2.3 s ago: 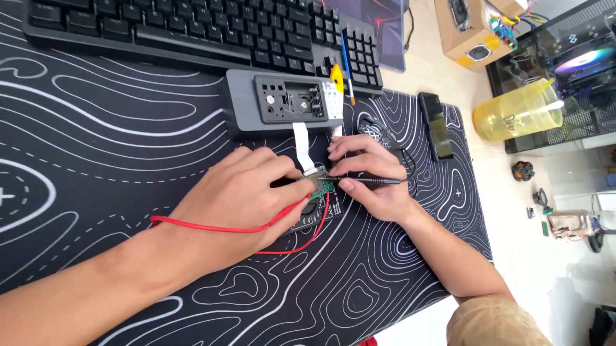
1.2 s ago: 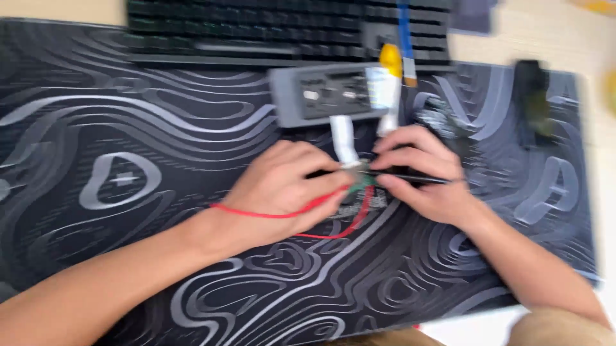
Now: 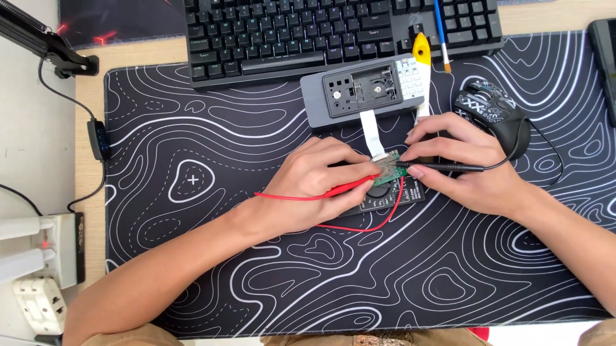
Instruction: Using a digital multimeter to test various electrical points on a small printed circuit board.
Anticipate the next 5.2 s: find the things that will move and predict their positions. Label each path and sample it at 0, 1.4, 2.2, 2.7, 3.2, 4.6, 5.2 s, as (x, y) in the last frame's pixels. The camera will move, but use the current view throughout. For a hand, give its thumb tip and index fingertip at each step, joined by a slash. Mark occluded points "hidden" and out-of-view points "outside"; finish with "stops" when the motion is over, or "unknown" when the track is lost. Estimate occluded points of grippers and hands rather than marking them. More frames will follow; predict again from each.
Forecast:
red multimeter probe: (348, 186) (350, 186) (349, 182) (349, 184) (349, 185) (321, 180) (439, 155)
black multimeter probe: (445, 166) (445, 167) (445, 167) (446, 167) (444, 169) (443, 184) hidden
left hand: (372, 182)/(380, 171) (370, 183)/(377, 178) (370, 183)/(380, 174) (370, 183)/(378, 175) (370, 184)/(380, 173) (352, 144)/(333, 195) (489, 159)/(485, 168)
right hand: (412, 170)/(404, 156) (414, 169)/(405, 157) (413, 168)/(405, 157) (413, 168)/(405, 157) (410, 171)/(404, 158) (412, 183)/(401, 174) (423, 157)/(414, 156)

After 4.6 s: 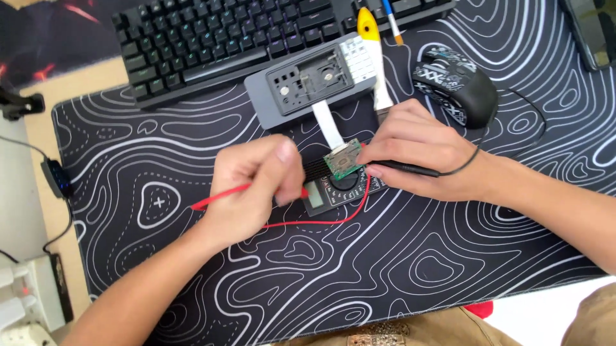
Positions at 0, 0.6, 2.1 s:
red multimeter probe: (265, 187) (368, 145) (337, 148)
black multimeter probe: (402, 167) hidden (387, 154)
left hand: (288, 145)/(283, 200) (412, 144)/(421, 150) (345, 163)/(336, 156)
right hand: (370, 171)/(358, 163) (376, 143)/(366, 143) (368, 180)/(355, 155)

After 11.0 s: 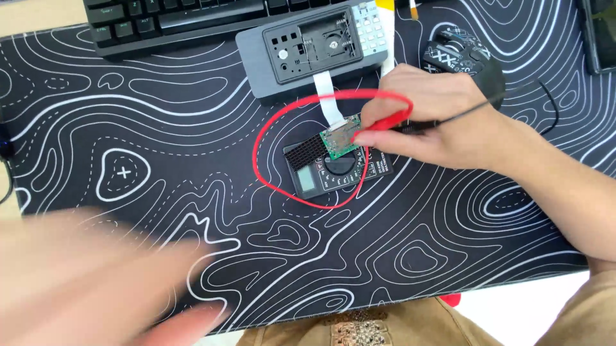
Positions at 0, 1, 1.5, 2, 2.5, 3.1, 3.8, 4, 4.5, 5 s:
red multimeter probe: (385, 123) (373, 158) (305, 142) (300, 141) stops
black multimeter probe: (412, 127) (404, 163) (424, 103) (407, 126) (406, 108) (406, 108) (407, 111) (403, 119) (400, 119) (399, 125)
right hand: (359, 147)/(364, 138) (355, 164)/(355, 148) (369, 127)/(370, 116) (357, 148)/(364, 125) (373, 120)/(366, 114) (371, 118)/(365, 116) (370, 120)/(365, 119) (365, 126)/(361, 124) (364, 127)/(358, 124) (361, 132)/(352, 127)

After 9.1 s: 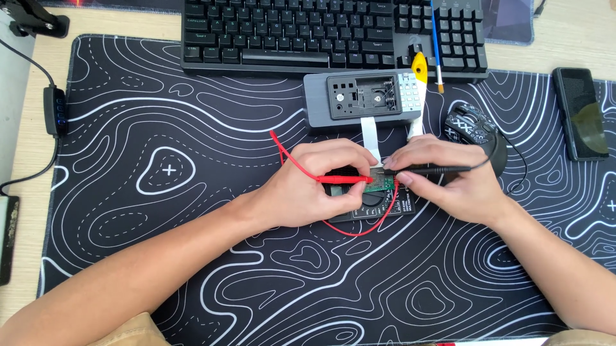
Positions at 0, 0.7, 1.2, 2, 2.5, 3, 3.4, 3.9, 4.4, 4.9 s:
red multimeter probe: (343, 180) (342, 179) (344, 179) (344, 176) (343, 176) (341, 172) (341, 173) (341, 170) (339, 164) (331, 156)
black multimeter probe: (430, 169) (432, 170) (430, 171) (433, 170) (406, 166) (410, 158) (414, 155) (423, 159) (420, 171) (421, 170)
left hand: (366, 186)/(376, 178) (365, 186)/(375, 179) (365, 186)/(375, 179) (365, 184)/(374, 177) (367, 181)/(370, 176) (364, 178)/(370, 172) (365, 179)/(369, 172) (364, 175)/(366, 174) (364, 167)/(362, 170) (354, 149)/(360, 167)
right hand: (396, 175)/(390, 169) (398, 176)/(390, 170) (397, 176)/(390, 171) (399, 175)/(392, 172) (385, 228)/(391, 173) (384, 219)/(389, 167) (389, 212)/(391, 162) (392, 192)/(400, 160) (391, 191)/(397, 169) (390, 191)/(399, 167)

